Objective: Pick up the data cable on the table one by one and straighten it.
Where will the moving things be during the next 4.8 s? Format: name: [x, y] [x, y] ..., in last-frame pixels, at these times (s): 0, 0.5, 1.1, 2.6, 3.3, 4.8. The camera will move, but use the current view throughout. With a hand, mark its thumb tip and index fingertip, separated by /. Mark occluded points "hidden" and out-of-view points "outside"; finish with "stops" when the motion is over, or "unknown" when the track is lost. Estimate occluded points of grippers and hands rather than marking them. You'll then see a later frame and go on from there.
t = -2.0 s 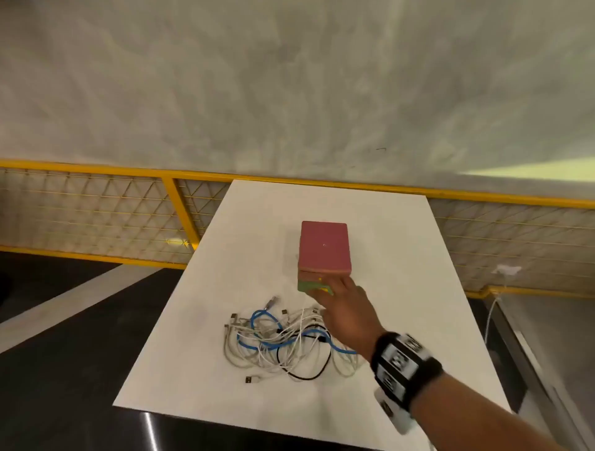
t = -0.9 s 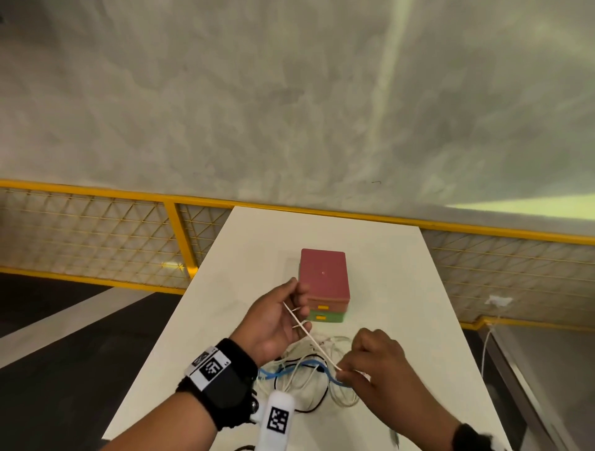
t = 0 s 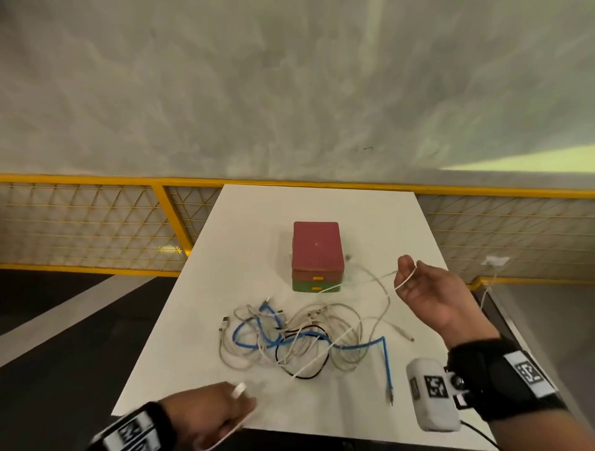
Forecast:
blue data cable: [311, 335] [311, 335] [311, 335] [329, 342] [326, 306] [290, 330]
white data cable: [330, 346] [332, 335] [312, 367] [264, 376] [336, 362] [294, 399]
left hand: [263, 396]/[243, 431] [350, 298]/[348, 291] outside [273, 256]/[302, 273] [358, 233]/[379, 242] [331, 259]/[320, 263]
right hand: [410, 265]/[408, 260] [338, 280]/[325, 269] [356, 273]/[353, 275] outside/[404, 423] [350, 223]/[348, 217] [322, 230]/[292, 243]

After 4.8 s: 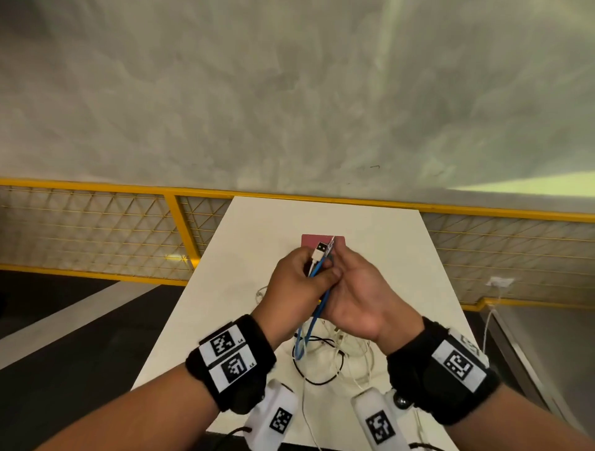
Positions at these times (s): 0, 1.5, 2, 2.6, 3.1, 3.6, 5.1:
blue data cable: [311, 325] [280, 368] [280, 322] [274, 322] [299, 317] outside [269, 357]
black data cable: [320, 383] [320, 383] [305, 385] [353, 277] [319, 286] [329, 346] [281, 362]
white data cable: [304, 400] [258, 376] [270, 348] hidden hidden hidden [258, 349]
white data cable: hidden hidden hidden hidden hidden [302, 331] [300, 309]
left hand: [341, 269]/[331, 272] [278, 289]/[243, 288] [264, 225]/[306, 246] [292, 233]/[315, 246] [306, 219]/[336, 233] [293, 390]/[270, 418] [295, 258]/[308, 268]
right hand: [333, 241]/[304, 252] [330, 420]/[329, 423] [332, 342]/[327, 343] [345, 261]/[342, 264] [336, 273]/[321, 303] [361, 256]/[357, 263] [315, 301]/[313, 304]

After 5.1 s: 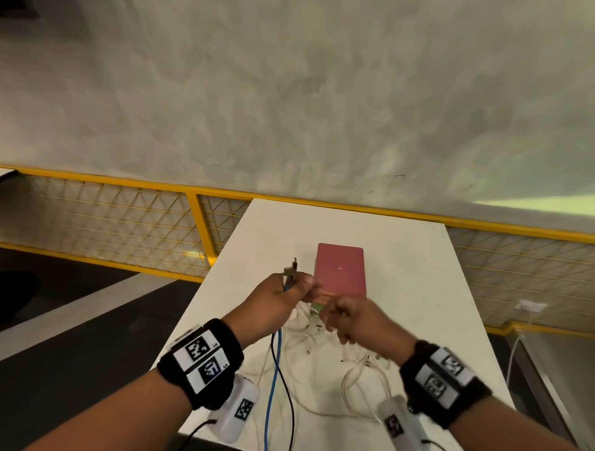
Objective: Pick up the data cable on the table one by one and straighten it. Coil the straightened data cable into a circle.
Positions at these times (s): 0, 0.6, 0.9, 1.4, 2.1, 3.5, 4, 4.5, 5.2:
blue data cable: [275, 377] [293, 363] [305, 362] [235, 404] [222, 437] [214, 449] [239, 358] [229, 319] [272, 347]
black data cable: [286, 391] [309, 390] [311, 404] [237, 392] [210, 436] [206, 437] [241, 363] [234, 322] [270, 359]
white data cable: [264, 367] [249, 380] [241, 387] [227, 399] hidden hidden [232, 367] hidden hidden
white data cable: [311, 325] [343, 258] [327, 297] [336, 393] [316, 345] [339, 416] [249, 398] [226, 343] hidden
white data cable: hidden hidden hidden hidden [293, 327] [293, 327] [293, 327] [315, 315] [300, 291]
left hand: [309, 274]/[322, 285] [333, 247]/[335, 271] [337, 268]/[315, 298] [276, 308]/[270, 337] [262, 426]/[263, 427] [274, 413]/[243, 394] [264, 275]/[269, 287] [227, 253]/[265, 271] [293, 273]/[306, 278]
right hand: [328, 319]/[325, 322] [374, 234]/[360, 266] [327, 284]/[317, 298] [341, 293]/[337, 298] [325, 294]/[319, 293] [337, 334]/[342, 335] [278, 328]/[278, 338] [276, 320]/[273, 321] [305, 285]/[305, 282]

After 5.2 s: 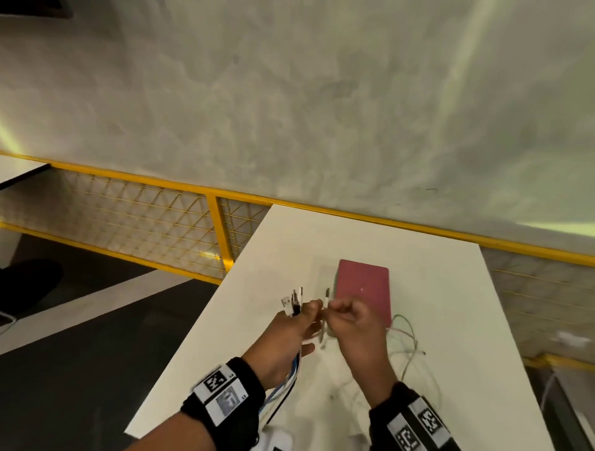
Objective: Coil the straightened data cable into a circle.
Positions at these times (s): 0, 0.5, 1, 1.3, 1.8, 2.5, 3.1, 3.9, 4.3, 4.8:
blue data cable: [286, 383] [300, 372] outside outside outside [324, 353] outside outside outside [266, 403]
black data cable: [284, 400] [308, 377] outside outside [325, 341] [334, 349] outside outside outside [256, 420]
white data cable: hidden hidden [259, 349] [277, 342] [305, 331] [315, 335] [297, 333] [264, 329] [265, 330] [266, 291]
white data cable: hidden hidden hidden outside [289, 450] outside outside outside hidden hidden
white data cable: [324, 330] [359, 329] [356, 387] [307, 434] outside outside outside outside outside [331, 434]
white data cable: hidden hidden hidden hidden hidden hidden hidden [404, 435] [388, 423] [380, 433]
left hand: [314, 299]/[327, 305] [323, 281]/[345, 294] [299, 355]/[284, 391] [220, 409]/[205, 439] [352, 370]/[347, 366] [360, 371]/[362, 365] [290, 404]/[276, 406] [308, 368]/[336, 391] [312, 366]/[338, 389] [306, 298]/[328, 309]
right hand: [325, 313]/[326, 310] [365, 324]/[350, 345] [365, 302]/[362, 304] [386, 315]/[381, 316] [358, 316]/[335, 328] [342, 341]/[323, 343] [371, 378]/[367, 382] outside [351, 428]/[332, 415] [365, 352]/[366, 354]

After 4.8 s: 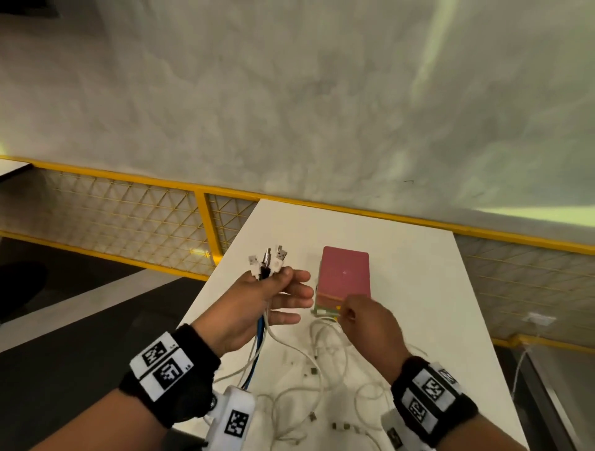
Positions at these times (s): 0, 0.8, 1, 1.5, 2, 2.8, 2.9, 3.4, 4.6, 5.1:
blue data cable: [256, 358] [297, 351] [299, 373] [204, 375] [245, 405] [216, 392] [214, 396] [260, 364] [293, 349] [278, 368]
black data cable: [247, 372] [292, 361] [294, 383] [190, 375] [195, 376] [207, 381] [201, 379] [252, 354] [282, 362] [269, 372]
white data cable: [254, 264] [267, 267] [276, 277] [115, 207] [288, 296] [264, 268] [260, 264] [238, 239] [287, 247] [279, 274]
white data cable: [339, 339] [319, 319] [331, 360] [275, 321] [352, 366] outside outside [297, 393] [340, 380] [330, 399]
white data cable: hidden hidden hidden [322, 409] [322, 409] [322, 409] [322, 409] [339, 379] [323, 298] [315, 342]
left hand: [289, 269]/[309, 279] [303, 259]/[329, 263] [314, 274]/[340, 285] [167, 194]/[192, 206] [330, 319]/[319, 335] [191, 248]/[248, 262] [197, 250]/[241, 254] [293, 273]/[318, 266] [328, 248]/[347, 254] [319, 273]/[336, 276]
right hand: [345, 322]/[345, 324] [343, 303]/[343, 317] [316, 338]/[315, 328] [363, 325]/[378, 341] [328, 322]/[344, 330] outside/[376, 429] outside [301, 405]/[293, 388] [330, 286]/[336, 293] [316, 305]/[304, 318]

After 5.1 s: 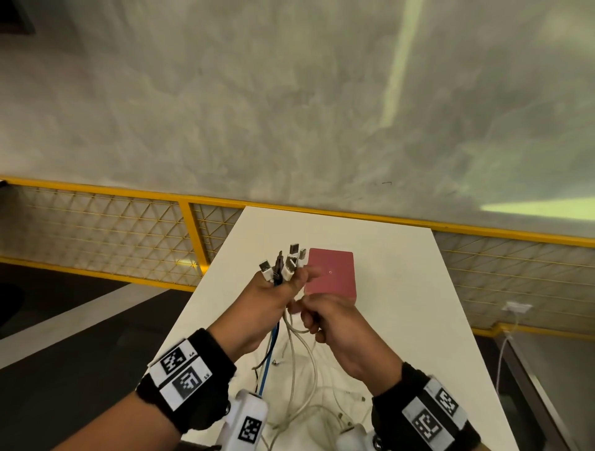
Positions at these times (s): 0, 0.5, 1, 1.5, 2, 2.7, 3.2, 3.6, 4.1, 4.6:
blue data cable: [269, 358] [256, 393] [215, 384] [289, 308] [206, 430] [233, 376] [267, 374] [288, 361] [287, 355] [237, 388]
black data cable: [260, 363] [249, 402] hidden hidden hidden [225, 365] [268, 369] [293, 371] [293, 363] hidden
white data cable: [266, 271] [225, 282] hidden hidden hidden hidden hidden hidden hidden hidden
white data cable: [302, 330] [317, 302] [315, 318] [350, 287] [376, 380] [255, 372] [292, 381] [303, 378] [319, 374] [274, 415]
white data cable: [311, 348] [311, 348] [311, 348] [311, 348] [311, 348] [314, 326] [294, 273] [288, 295] [310, 322] [352, 354]
left hand: [303, 267]/[320, 269] [275, 280]/[271, 309] [278, 289]/[273, 295] [311, 318]/[315, 309] [256, 396]/[233, 382] [264, 289]/[278, 311] [281, 302]/[300, 322] [289, 287]/[310, 294] [291, 277]/[302, 282] [278, 316]/[279, 327]
right hand: [303, 299]/[292, 312] [333, 268]/[318, 266] [333, 289]/[323, 291] [308, 301]/[291, 299] [387, 295]/[374, 291] [313, 322]/[325, 321] [311, 304]/[312, 315] [318, 356]/[313, 350] [344, 353]/[342, 364] [393, 312]/[399, 318]

